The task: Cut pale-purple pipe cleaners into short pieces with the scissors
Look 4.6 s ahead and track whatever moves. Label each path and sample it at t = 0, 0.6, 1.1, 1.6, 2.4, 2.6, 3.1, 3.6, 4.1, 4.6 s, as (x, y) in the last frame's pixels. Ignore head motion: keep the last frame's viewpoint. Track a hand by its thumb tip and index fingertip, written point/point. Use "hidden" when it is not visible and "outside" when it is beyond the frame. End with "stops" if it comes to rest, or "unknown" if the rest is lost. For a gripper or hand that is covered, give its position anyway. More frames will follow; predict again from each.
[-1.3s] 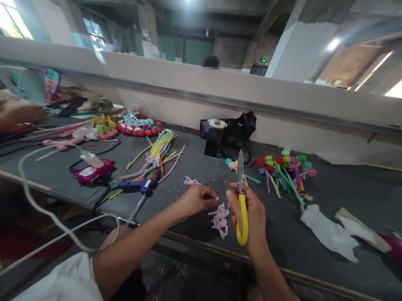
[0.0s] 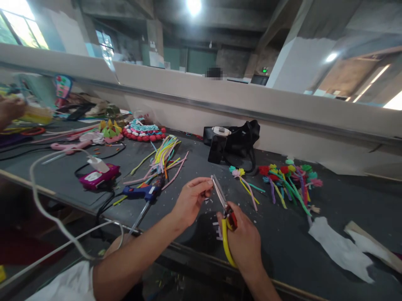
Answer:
scissors with yellow and red handles: (225, 216) (226, 217) (226, 221) (226, 222) (227, 222) (227, 222) (231, 223) (246, 216) (251, 216) (235, 223)
short pale-purple pipe cleaner piece: (212, 179) (212, 180) (212, 182) (213, 183) (213, 183) (213, 183) (213, 186) (229, 220) (230, 215) (218, 188)
left hand: (214, 183)/(213, 183) (213, 186)/(213, 188) (212, 187)/(212, 191) (214, 188)/(213, 190) (213, 188)/(213, 191) (214, 189)/(213, 192) (213, 191)/(213, 194) (228, 221)/(226, 223) (228, 217)/(229, 219) (219, 195)/(218, 196)
right hand: (222, 214)/(227, 203) (224, 217)/(226, 208) (223, 220)/(226, 210) (223, 220)/(225, 212) (222, 220)/(227, 211) (223, 221)/(225, 212) (226, 218)/(228, 212) (233, 212)/(236, 202) (234, 212)/(239, 200) (230, 217)/(234, 206)

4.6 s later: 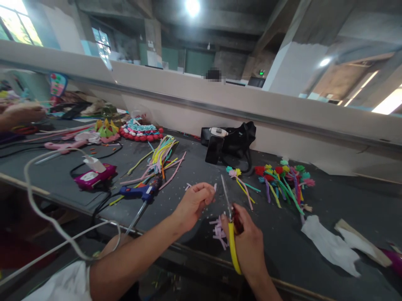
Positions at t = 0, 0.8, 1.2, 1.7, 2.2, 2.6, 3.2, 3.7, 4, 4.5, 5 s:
scissors with yellow and red handles: (231, 222) (223, 220) (223, 221) (243, 217) (245, 215) (247, 216) (224, 221) (222, 222) stops
short pale-purple pipe cleaner piece: (215, 187) (210, 183) (210, 184) (221, 199) (227, 220) (227, 220) (213, 184) stops
left hand: (215, 195)/(214, 195) (212, 189)/(210, 191) (212, 189)/(210, 191) (219, 205)/(219, 206) (223, 220)/(223, 221) (225, 220)/(226, 223) (214, 188)/(212, 193) stops
right hand: (226, 216)/(230, 206) (226, 222)/(226, 208) (228, 223)/(224, 210) (229, 210)/(234, 203) (231, 212)/(236, 201) (230, 211)/(237, 201) (221, 219)/(223, 208) (221, 221)/(222, 209) stops

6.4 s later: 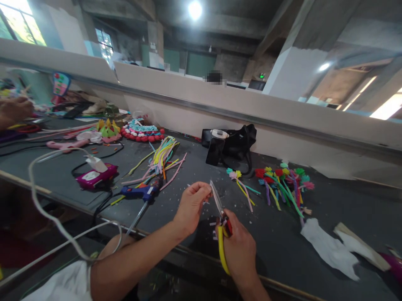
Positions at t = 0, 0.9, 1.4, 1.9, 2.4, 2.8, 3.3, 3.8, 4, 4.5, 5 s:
scissors with yellow and red handles: (221, 222) (249, 216) (249, 216) (248, 217) (220, 226) (219, 226) (221, 227) (220, 229) (221, 229) (222, 229) (251, 217)
short pale-purple pipe cleaner piece: (210, 185) (228, 219) (229, 216) (226, 209) (210, 185) (210, 184) (209, 184) (209, 184) (209, 184) (210, 185) (205, 187)
left hand: (211, 189)/(211, 192) (224, 215)/(226, 218) (226, 218)/(229, 221) (223, 212)/(224, 214) (211, 188)/(210, 192) (211, 188)/(209, 192) (211, 187)/(208, 190) (211, 187)/(209, 190) (211, 187)/(208, 192) (211, 188)/(208, 193) (203, 188)/(204, 192)
right hand: (224, 224)/(222, 212) (234, 210)/(239, 202) (235, 210)/(240, 199) (234, 211)/(238, 201) (218, 224)/(220, 212) (217, 223)/(218, 213) (216, 224)/(215, 218) (213, 225)/(212, 222) (213, 225)/(211, 222) (213, 225)/(211, 223) (240, 209)/(241, 205)

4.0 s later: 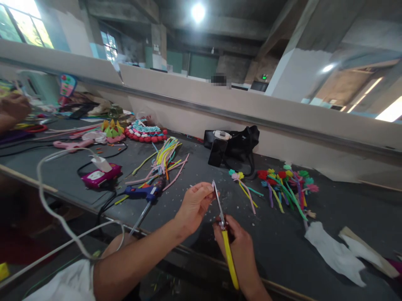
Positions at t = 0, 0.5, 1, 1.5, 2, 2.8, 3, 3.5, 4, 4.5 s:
scissors with yellow and red handles: (224, 230) (225, 230) (254, 219) (253, 214) (253, 213) (248, 210) (246, 208) (233, 216) (232, 224) (232, 226)
short pale-purple pipe cleaner piece: (213, 185) (213, 186) (208, 188) (208, 196) hidden hidden hidden hidden hidden hidden
short pale-purple pipe cleaner piece: hidden hidden hidden hidden hidden (227, 204) (227, 206) (216, 184) stops
left hand: (215, 188)/(212, 193) (215, 189)/(212, 194) (206, 189)/(206, 193) (205, 195)/(209, 195) (217, 229)/(215, 227) (227, 207)/(226, 209) (228, 210)/(227, 211) (220, 189)/(218, 188) (222, 191)/(220, 194) (221, 191)/(221, 192)
right hand: (216, 226)/(214, 223) (216, 226)/(214, 224) (244, 211)/(244, 206) (244, 209)/(247, 203) (243, 209)/(248, 205) (234, 204)/(241, 193) (232, 203)/(239, 193) (226, 209)/(229, 200) (231, 221)/(231, 209) (229, 223)/(230, 212)

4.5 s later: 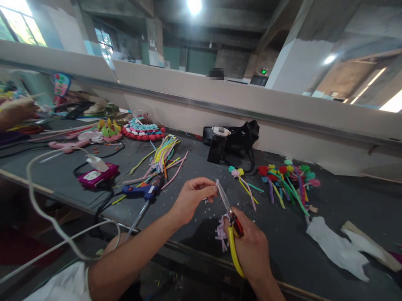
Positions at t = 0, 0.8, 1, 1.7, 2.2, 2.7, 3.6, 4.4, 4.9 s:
scissors with yellow and red handles: (231, 223) (229, 223) (229, 225) (228, 226) (247, 218) (253, 217) (246, 221) (249, 220) (249, 219)
short pale-purple pipe cleaner piece: (217, 182) (215, 182) (214, 182) (214, 184) (225, 206) (232, 218) (222, 196) (229, 218) (230, 220)
left hand: (219, 188)/(219, 190) (217, 187)/(216, 189) (216, 187)/(215, 188) (217, 189)/(215, 190) (225, 211)/(225, 212) (228, 220)/(229, 222) (223, 203)/(222, 204) (226, 223)/(226, 222) (228, 222)/(229, 223)
right hand: (229, 221)/(229, 209) (228, 221)/(227, 211) (227, 221)/(225, 214) (226, 222)/(223, 215) (233, 213)/(236, 203) (237, 211)/(243, 202) (234, 214)/(236, 205) (236, 214)/(241, 202) (237, 212)/(243, 202)

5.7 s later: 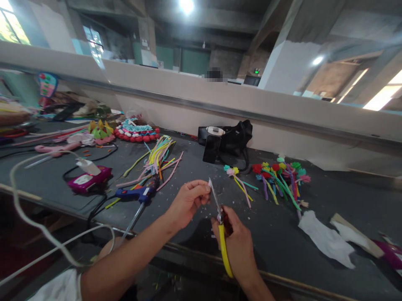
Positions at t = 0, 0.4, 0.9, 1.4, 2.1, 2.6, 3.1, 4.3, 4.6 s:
scissors with yellow and red handles: (220, 223) (220, 223) (220, 224) (220, 224) (225, 220) (243, 216) (244, 214) (219, 229) (220, 229)
short pale-purple pipe cleaner piece: (210, 183) (209, 182) (209, 182) (208, 183) (212, 188) (223, 215) (224, 212) (209, 185) (209, 184)
left hand: (211, 190)/(210, 191) (211, 189)/(209, 190) (210, 189)/(209, 190) (210, 188)/(209, 190) (213, 194)/(212, 196) (221, 218)/(222, 220) (223, 217)/(222, 219) (211, 190)/(208, 194) (211, 190)/(208, 194)
right hand: (216, 220)/(216, 212) (218, 221)/(217, 211) (217, 220)/(216, 223) (215, 221)/(215, 218) (219, 217)/(218, 214) (227, 212)/(233, 199) (231, 208)/(236, 199) (214, 225)/(215, 218) (215, 225)/(213, 224)

